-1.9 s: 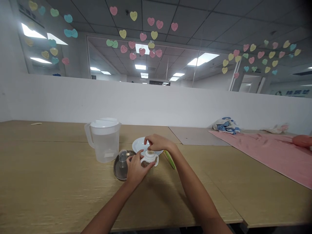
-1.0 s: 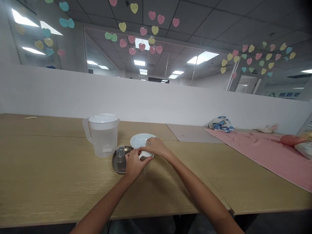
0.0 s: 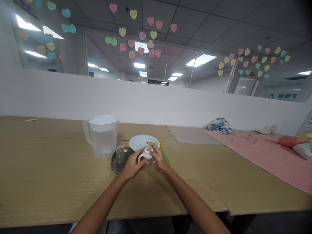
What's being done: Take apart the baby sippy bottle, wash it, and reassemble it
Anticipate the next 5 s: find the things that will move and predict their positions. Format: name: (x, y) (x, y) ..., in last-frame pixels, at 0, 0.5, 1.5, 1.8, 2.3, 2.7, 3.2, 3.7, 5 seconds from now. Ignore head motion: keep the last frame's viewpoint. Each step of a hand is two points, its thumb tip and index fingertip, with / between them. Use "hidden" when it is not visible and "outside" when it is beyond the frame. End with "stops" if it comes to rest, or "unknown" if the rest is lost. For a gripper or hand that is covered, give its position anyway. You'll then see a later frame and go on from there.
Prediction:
clear dome bottle cap: (120, 153) (120, 153) (147, 146) (147, 147) (147, 148) (147, 147) (152, 148) (153, 148) (156, 145)
left hand: (147, 159)/(146, 149) (140, 155)/(140, 147) (143, 154)/(144, 146) (145, 156)/(146, 144) (146, 156)/(147, 145) (144, 158)/(143, 144) (150, 164)/(147, 146) (151, 164)/(148, 146) unknown
right hand: (150, 152)/(147, 143) (149, 152)/(148, 146) (146, 156)/(151, 141) (146, 156)/(149, 142) (146, 156)/(150, 144) (146, 155)/(150, 144) (150, 155)/(153, 144) (152, 152)/(155, 143) (158, 148)/(156, 140)

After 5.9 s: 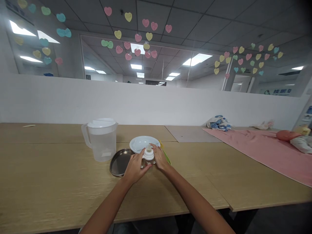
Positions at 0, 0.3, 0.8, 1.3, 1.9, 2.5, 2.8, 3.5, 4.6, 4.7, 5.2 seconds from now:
white screw collar with nipple: (149, 152) (149, 152) (150, 151) (151, 151) (150, 150) (163, 138) (163, 137) (160, 141) (161, 144) stops
right hand: (154, 148)/(149, 145) (146, 154)/(147, 151) (147, 155)/(147, 151) (159, 144)/(156, 140) (148, 151)/(149, 145) (165, 137)/(164, 135) (166, 136)/(163, 133) (161, 140)/(161, 138) (160, 141)/(159, 141) (161, 141)/(159, 141) (161, 141)/(160, 146)

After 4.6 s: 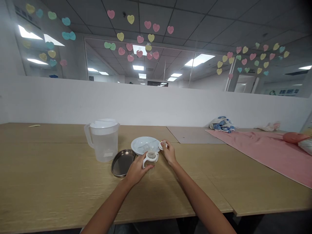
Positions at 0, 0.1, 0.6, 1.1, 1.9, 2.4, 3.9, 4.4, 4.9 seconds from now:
translucent plastic pitcher: (105, 140) (105, 140) (105, 140) (105, 140) (105, 140) (105, 140) hidden (121, 137) (121, 135)
right hand: (162, 142)/(161, 141) (162, 142)/(161, 142) (163, 142)/(162, 147) (159, 144)/(163, 148) (158, 146)/(157, 148) (159, 145)/(158, 143) (158, 150)/(153, 150) (148, 158)/(151, 152) (149, 158)/(151, 152)

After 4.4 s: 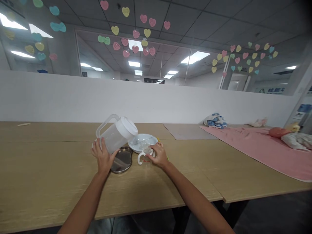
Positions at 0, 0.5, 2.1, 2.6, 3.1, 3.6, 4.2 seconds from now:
translucent plastic pitcher: (118, 135) (118, 133) (102, 137) stops
yellow sponge brush with green handle: hidden hidden (160, 145) (160, 145) (162, 141) (157, 136) (152, 137)
left hand: (119, 148)/(103, 138) (120, 148)/(101, 138) (117, 143)/(111, 136) (147, 146)/(146, 145) (139, 143)/(136, 136) (141, 146)/(131, 137) (138, 144)/(130, 136)
right hand: (146, 155)/(148, 149) (146, 154)/(148, 148) (164, 142)/(163, 140) (162, 151)/(161, 149) (164, 147)/(162, 143) (160, 142)/(160, 137) (157, 144)/(154, 140)

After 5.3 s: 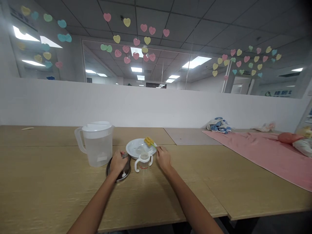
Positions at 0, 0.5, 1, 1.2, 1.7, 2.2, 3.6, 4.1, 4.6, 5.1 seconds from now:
clear dome bottle cap: (124, 155) hidden hidden hidden hidden hidden (119, 148) (117, 153) (118, 156) (119, 158)
yellow sponge brush with green handle: (154, 145) (147, 148) (146, 152) (146, 152) (149, 149) (151, 149) (143, 150) (150, 144) (153, 141) (155, 141)
left hand: (126, 156)/(124, 155) (130, 152)/(130, 150) (133, 154)/(132, 148) (133, 154)/(132, 148) (133, 154)/(134, 150) (133, 155)/(134, 151) (118, 146)/(113, 143) (121, 155)/(121, 149) (127, 151)/(128, 145) (141, 151)/(142, 150)
right hand: (159, 151)/(154, 148) (155, 151)/(150, 150) (156, 152)/(151, 152) (156, 153)/(151, 153) (156, 153)/(152, 152) (156, 153)/(152, 152) (157, 151)/(154, 152) (161, 148)/(158, 149) (163, 147)/(160, 147) (164, 148)/(161, 148)

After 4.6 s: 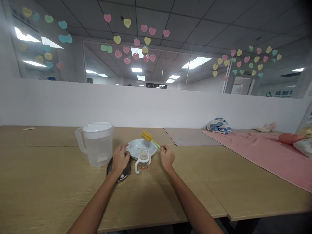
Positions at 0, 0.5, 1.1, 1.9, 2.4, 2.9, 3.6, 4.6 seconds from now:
yellow sponge brush with green handle: (153, 142) (155, 142) (145, 152) (154, 144) (149, 152) (154, 145) (153, 149) (146, 152)
left hand: (127, 151)/(129, 146) (141, 152)/(143, 150) (121, 149)/(122, 150) (121, 160)/(121, 147) (120, 161)/(122, 161) (120, 161)/(123, 163) (122, 158)/(124, 161) (134, 156)/(138, 154)
right hand: (163, 148)/(160, 148) (165, 148)/(161, 149) (158, 151)/(156, 152) (164, 148)/(164, 145) (160, 150)/(158, 148) (160, 145)/(161, 146) (157, 148)/(157, 150) (154, 149)/(156, 152)

